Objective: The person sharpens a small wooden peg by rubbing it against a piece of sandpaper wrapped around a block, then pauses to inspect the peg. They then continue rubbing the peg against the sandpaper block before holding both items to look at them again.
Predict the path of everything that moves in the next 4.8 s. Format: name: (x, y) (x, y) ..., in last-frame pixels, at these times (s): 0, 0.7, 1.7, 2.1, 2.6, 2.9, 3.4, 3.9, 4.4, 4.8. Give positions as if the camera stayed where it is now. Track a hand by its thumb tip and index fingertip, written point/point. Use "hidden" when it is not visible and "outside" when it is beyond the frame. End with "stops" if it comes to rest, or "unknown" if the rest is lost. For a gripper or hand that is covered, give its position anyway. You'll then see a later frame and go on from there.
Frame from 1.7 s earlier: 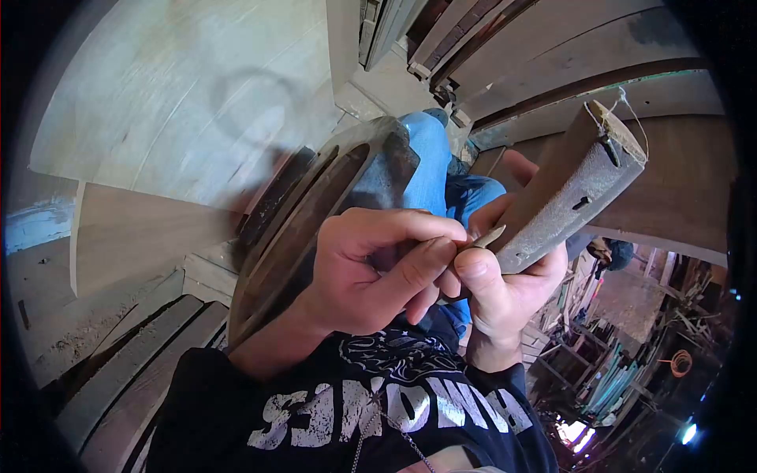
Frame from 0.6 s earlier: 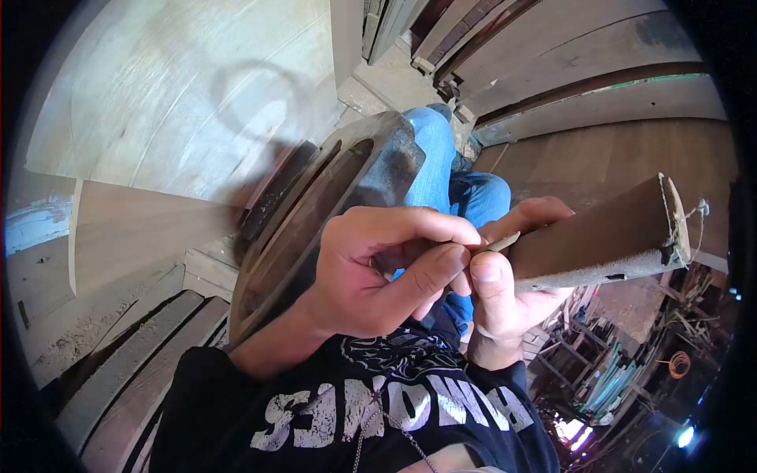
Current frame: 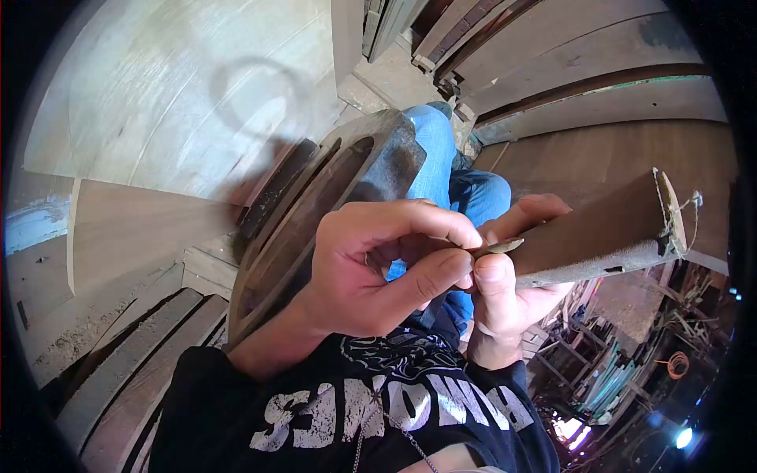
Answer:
thin pointed wooden peg: (492, 248) (488, 246) (473, 209) (464, 208) (452, 204) (451, 205) (449, 202) (445, 207) (442, 212) (438, 208)
sandpaper-wrapped wooden block: (595, 236) (588, 226) (537, 210) (508, 206) (530, 160) (534, 183) (494, 192) (454, 127) (501, 169) (524, 190)
left hand: (461, 261)/(465, 243) (468, 269)/(460, 234) (456, 232)/(475, 201) (450, 225)/(455, 219) (435, 218)/(450, 199) (438, 219)/(457, 214) (438, 219)/(446, 207) (422, 210)/(425, 200) (422, 227)/(432, 202) (417, 224)/(427, 200)
right hand: (467, 259)/(518, 197) (466, 254)/(511, 192) (511, 273)/(518, 188) (463, 247)/(523, 186) (503, 197)/(547, 142) (500, 229)/(551, 167) (459, 243)/(516, 179) (454, 182)/(465, 122) (487, 205)/(513, 176) (488, 230)/(515, 194)

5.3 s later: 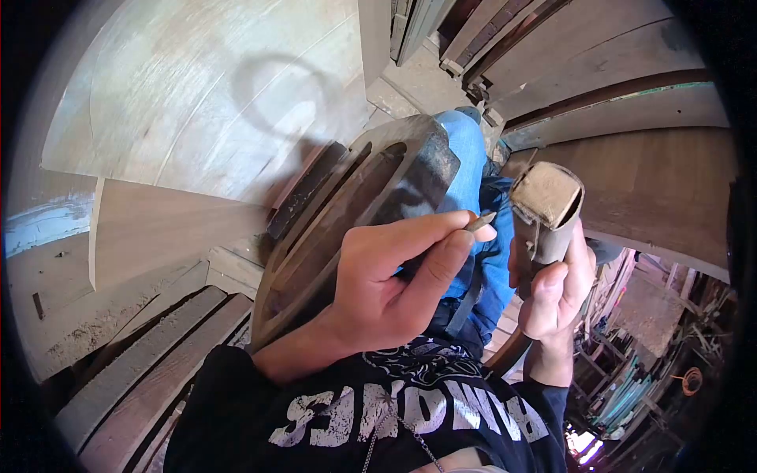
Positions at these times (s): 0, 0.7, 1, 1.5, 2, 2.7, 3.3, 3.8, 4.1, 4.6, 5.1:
thin pointed wooden peg: (477, 223) (468, 223) (465, 222) (458, 222) (457, 220) (456, 225) (455, 229) (453, 223) (445, 219) (457, 238) (454, 233)
sandpaper-wrapped wooden block: (545, 215) (503, 223) (481, 207) (546, 155) (490, 208) (493, 228) (529, 166) (512, 221) (480, 208) (573, 181) (573, 228)
left hand: (457, 236)/(470, 214) (459, 237)/(466, 236) (452, 230)/(463, 238) (442, 225)/(455, 277) (457, 250)/(459, 288) (448, 244)/(453, 275) (446, 238)/(448, 271) (442, 241)/(446, 264) (445, 243)/(444, 263) (449, 243)/(453, 266) (442, 245)/(452, 246)
right hand: (552, 267)/(526, 212) (467, 271)/(518, 209) (457, 244)/(508, 189) (527, 192)/(546, 170) (468, 237)/(503, 194) (466, 284)/(508, 219) (518, 202)/(533, 183) (484, 277)/(519, 218) (464, 233)/(504, 195) (496, 224)/(512, 197) (465, 280)/(484, 202)

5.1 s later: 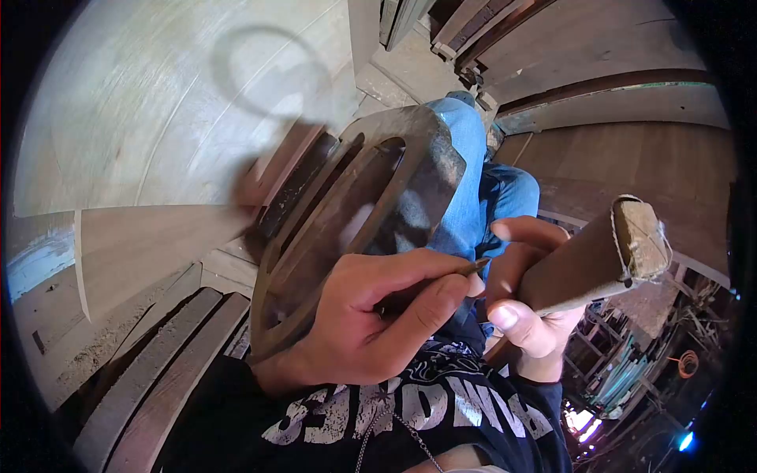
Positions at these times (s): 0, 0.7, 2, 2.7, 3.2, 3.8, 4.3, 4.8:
thin pointed wooden peg: (473, 266) (462, 251) (651, 284) (651, 254) (645, 275) (641, 288) stops
sandpaper-wrapped wooden block: (594, 258) (516, 312) (616, 301) (629, 282) (625, 302) (620, 313) stops
left hand: (462, 284)/(469, 277) (458, 273)/(473, 254) (674, 265)/(676, 229) (678, 230)/(678, 202) (667, 249)/(672, 228) (665, 261)/(671, 240) (668, 261)/(675, 240) (671, 263)/(676, 241)
right hand: (482, 312)/(500, 221) (470, 337)/(486, 236) (604, 321)/(605, 309) (622, 289)/(618, 286) (617, 308)/(615, 307) (613, 320)/(610, 318) stops

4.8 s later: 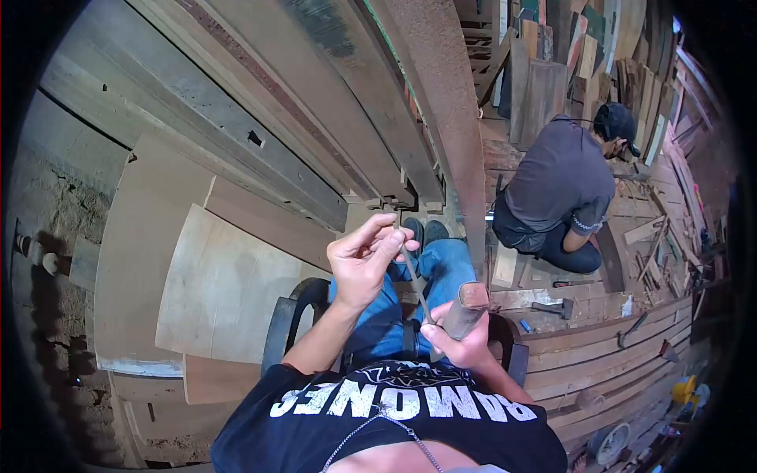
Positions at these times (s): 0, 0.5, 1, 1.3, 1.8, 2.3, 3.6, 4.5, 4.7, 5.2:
thin pointed wooden peg: (415, 278) (405, 278) (409, 275) (418, 267) (420, 270) (423, 299) (424, 301) (430, 305) (428, 302) (436, 306)
sandpaper-wrapped wooden block: (466, 310) (463, 311) (467, 337) (463, 340) (487, 331) (501, 333) (508, 329) (511, 324) (509, 321) (497, 318)
left hand: (395, 233)/(392, 209) (379, 235)/(378, 208) (376, 226)/(382, 230) (376, 221)/(376, 226) (375, 233)/(380, 236) (402, 297)/(399, 274) (393, 300)/(390, 277) (396, 306)/(394, 283) (400, 289)/(398, 275) (417, 289)/(407, 283)
right hand: (424, 329)/(428, 329) (419, 326)/(427, 324) (429, 323)/(441, 314) (448, 307)/(456, 300) (447, 305)/(457, 297) (441, 326)/(450, 317) (443, 327)/(465, 314) (447, 325)/(471, 316) (442, 327)/(468, 313) (434, 327)/(451, 310)

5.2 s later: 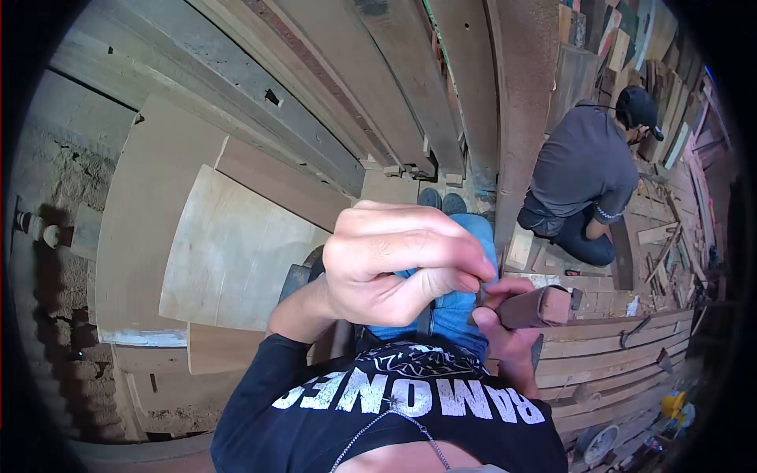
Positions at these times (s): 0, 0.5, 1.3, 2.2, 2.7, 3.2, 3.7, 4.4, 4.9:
thin pointed wooden peg: (481, 292) (486, 302) (487, 299) (489, 296) (491, 293) (501, 293) (492, 298) (427, 252) (368, 220)
sandpaper-wrapped wooden block: (535, 307) (533, 326) (538, 320) (543, 316) (545, 318) (548, 339) (542, 340) (487, 297) (415, 256)
left hand: (482, 277)/(466, 266) (489, 287)/(488, 278) (490, 283)/(493, 273) (488, 280)/(491, 272) (490, 282)/(484, 269) (486, 272)/(489, 259) (492, 348)/(491, 277) (415, 237)/(425, 239) (360, 231)/(380, 233)
right hand: (469, 312)/(487, 294) (466, 319)/(486, 312) (470, 315)/(492, 309) (475, 312)/(501, 304) (474, 309)/(503, 302) (486, 301)/(517, 299) (480, 303)/(513, 301) (447, 298)/(474, 286) (406, 284)/(420, 237)

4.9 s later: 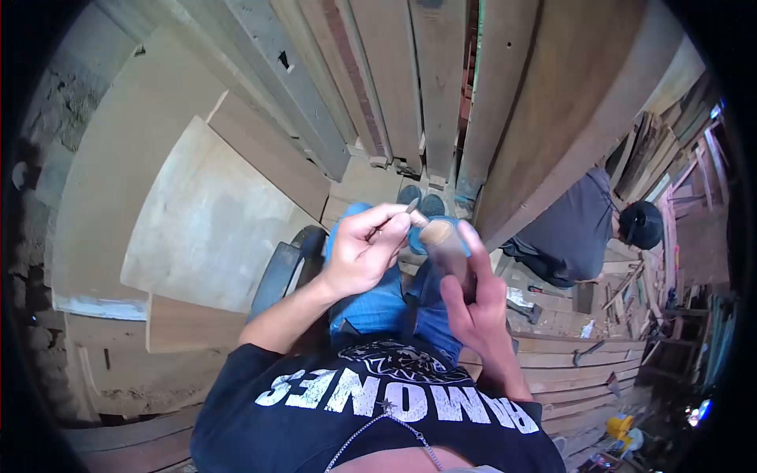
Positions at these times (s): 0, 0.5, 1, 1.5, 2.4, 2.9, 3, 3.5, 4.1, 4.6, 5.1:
thin pointed wooden peg: (410, 207) (300, 212) (306, 228) (294, 183) (292, 201) (256, 206) (258, 203) (252, 204) (246, 205) (244, 210) (240, 210)
sandpaper-wrapped wooden block: (448, 252) (374, 211) (377, 237) (343, 168) (309, 161) (276, 196) (264, 197) (280, 173) (270, 187) (269, 200) (268, 210)
left hand: (402, 217)/(419, 222) (285, 245)/(305, 191) (298, 260)/(310, 217) (297, 207)/(292, 172) (284, 206)/(294, 196) (255, 209)/(266, 201) (255, 209)/(265, 199) (262, 218)/(271, 215) (243, 215)/(252, 203) (239, 214)/(257, 209) (237, 214)/(253, 228)
right hand: (437, 279)/(455, 233) (373, 266)/(361, 190) (380, 280)/(334, 240) (362, 209)/(300, 177) (316, 182)/(294, 159) (288, 208)/(266, 174) (276, 212)/(254, 178) (293, 196)/(263, 176) (269, 203)/(269, 168) (263, 217)/(277, 219) (263, 222)/(276, 226)

